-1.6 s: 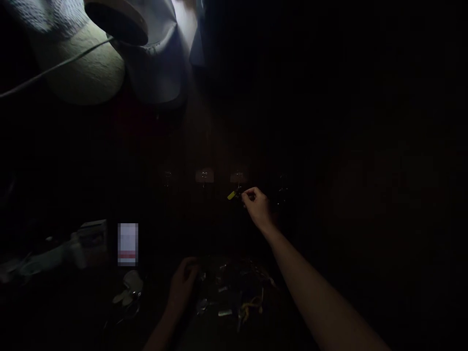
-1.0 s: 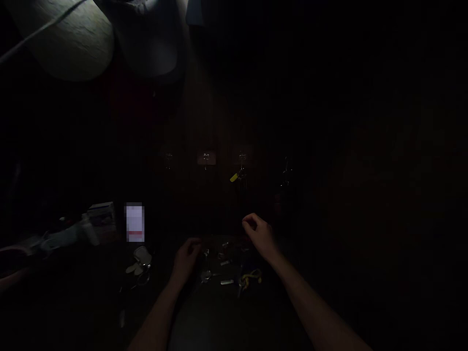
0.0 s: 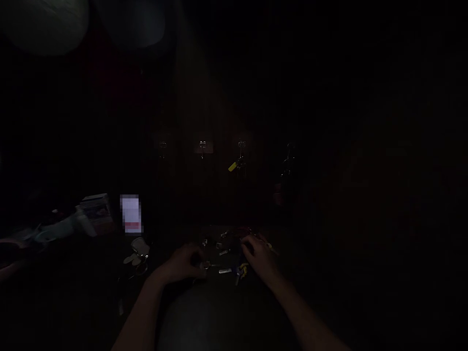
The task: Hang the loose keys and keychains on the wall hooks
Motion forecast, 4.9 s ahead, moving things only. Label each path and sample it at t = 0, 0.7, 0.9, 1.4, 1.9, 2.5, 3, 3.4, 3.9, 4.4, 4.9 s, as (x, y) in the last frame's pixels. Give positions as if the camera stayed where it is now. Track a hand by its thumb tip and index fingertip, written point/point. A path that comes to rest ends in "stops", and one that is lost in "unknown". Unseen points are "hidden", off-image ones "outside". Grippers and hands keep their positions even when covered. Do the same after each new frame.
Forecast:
bunch of small silver keys: (207, 266) (207, 251) (212, 251) (217, 263) (223, 254) (223, 256) (224, 256) (223, 257) (221, 255) (227, 253) (248, 227)
left hand: (206, 274)/(207, 260) (209, 248)/(210, 254) (210, 245)/(211, 252) (218, 248)/(217, 255) (218, 244)/(221, 244) (224, 249)/(228, 246) (224, 250)/(227, 249) (222, 247)/(224, 249) (222, 249)/(225, 250) (219, 243)/(222, 242) (197, 232)/(198, 229)
right hand: (244, 244)/(240, 245) (239, 246)/(235, 248) (238, 247)/(233, 248) (227, 258)/(218, 253) (231, 252)/(227, 255) (232, 246)/(228, 246) (233, 248)/(226, 247) (227, 254)/(223, 247) (234, 249)/(226, 247) (235, 246)/(231, 246) (251, 212)/(249, 214)

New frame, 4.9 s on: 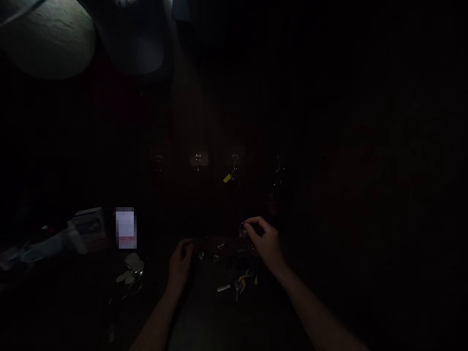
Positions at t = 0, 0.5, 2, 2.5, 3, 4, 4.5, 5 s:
bunch of small silver keys: (244, 238) (243, 181) (238, 182) stops
small dark keychain with metal clasp: (201, 255) (201, 255) (201, 255) (197, 262) (199, 253) (215, 251) (214, 254) (195, 221)
left hand: (194, 244)/(194, 242) (194, 245)/(194, 242) (194, 253)/(199, 241) (201, 264)/(200, 244) (203, 250)/(201, 241) (212, 250)/(215, 243) (214, 253)/(216, 253) (195, 211)/(192, 210)
right hand: (246, 223)/(245, 225) (245, 166)/(243, 167) (239, 244)/(234, 240) (239, 247)/(232, 242) (236, 249)/(228, 245) (220, 253)/(216, 259) (219, 255)/(216, 266) (231, 254)/(223, 254)

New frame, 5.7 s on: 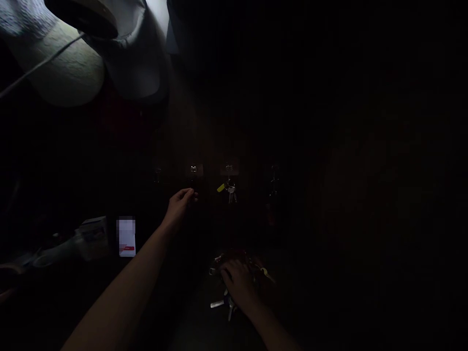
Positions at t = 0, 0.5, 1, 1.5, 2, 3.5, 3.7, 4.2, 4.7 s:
small reddish-brown keychain: (211, 271) (211, 271) (211, 271) (211, 271) (211, 271) (211, 271) (211, 271) (207, 276) (197, 290)
left hand: (195, 190)/(195, 191) (196, 197)/(195, 199) (190, 228)/(190, 227) (185, 272)/(188, 268) (187, 288)/(196, 281) (198, 296)/(209, 286) (197, 295)/(208, 284) (196, 289)/(205, 281) (195, 283)/(196, 285)
right hand: (224, 270)/(217, 273) (224, 270)/(218, 273) (223, 271)/(219, 274) (224, 270)/(218, 271) (232, 261)/(225, 261) (231, 282)/(228, 284) (234, 276)/(228, 274) (211, 288)/(202, 277) (205, 297)/(191, 295)

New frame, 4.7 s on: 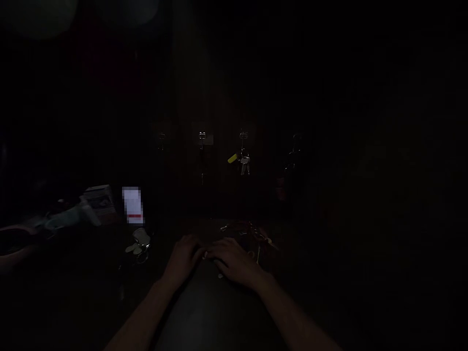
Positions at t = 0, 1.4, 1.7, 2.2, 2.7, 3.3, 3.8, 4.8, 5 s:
small reddish-brown keychain: (206, 254) (192, 236) (192, 209) (197, 161) (204, 154) stops
key with dark blue fob: hidden (230, 256) (230, 256) (230, 256) (230, 256) (230, 256) (230, 256) (225, 248) (218, 252)
left hand: (204, 248)/(205, 250) (192, 222)/(196, 229) (184, 199)/(189, 200) (197, 155)/(196, 153) (205, 152)/(204, 149) (200, 173)/(199, 172) (207, 221)/(209, 216) (213, 248)/(219, 237) (207, 244)/(213, 235)
right hand: (215, 261)/(201, 259) (226, 239)/(222, 239) (227, 240)/(222, 241) (227, 241)/(222, 243) (227, 241)/(222, 243) (228, 242)/(222, 243) (242, 231)/(235, 230) (244, 230)/(238, 229) (241, 232)/(235, 231)

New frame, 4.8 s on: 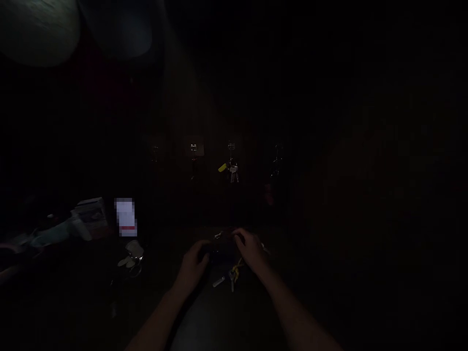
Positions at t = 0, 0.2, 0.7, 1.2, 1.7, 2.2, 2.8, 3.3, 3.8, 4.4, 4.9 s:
key with dark blue fob: (218, 254) (211, 259) (208, 267) (190, 286) (194, 284) stops
red beaded cord keychain: (240, 234) (240, 234) (243, 234) (247, 235) (242, 236) (242, 236) (240, 236) (239, 238) (229, 240) (221, 244) (226, 229)
left hand: (207, 256)/(212, 244) (200, 252)/(207, 243) (200, 258)/(207, 262) (201, 255)/(188, 270) (207, 258)/(210, 258) (208, 259)/(213, 260) (208, 259)/(214, 259) (207, 253)/(213, 251) (219, 254)/(223, 251) (201, 237)/(206, 237) (199, 236)/(200, 233)
right hand: (236, 236)/(231, 236) (234, 238)/(228, 238) (247, 231)/(242, 231) (255, 230)/(249, 227) (240, 241)/(231, 231) (223, 255)/(213, 252) (233, 245)/(225, 241) (233, 233)/(231, 235) (226, 230)/(228, 232) (219, 252)/(216, 247) (235, 230)/(235, 223)

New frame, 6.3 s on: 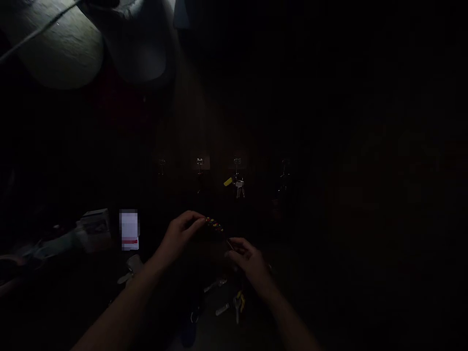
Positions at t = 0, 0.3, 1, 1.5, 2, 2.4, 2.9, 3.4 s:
red beaded cord keychain: (219, 229) (224, 210) (207, 191) (211, 192) (205, 195) stops
left hand: (206, 219)/(208, 221) (212, 188)/(212, 187) (203, 168)/(201, 170) (196, 181)/(201, 172) (194, 203)/(197, 191) (196, 232)/(198, 220) (216, 263)/(224, 257) (225, 281)/(221, 275)
right hand: (228, 251)/(228, 241) (242, 240)/(239, 230) (244, 242)/(237, 237) (243, 242)/(236, 240) (249, 240)/(244, 238) (255, 239)/(252, 239) (252, 242)/(249, 242) (240, 249)/(237, 250)

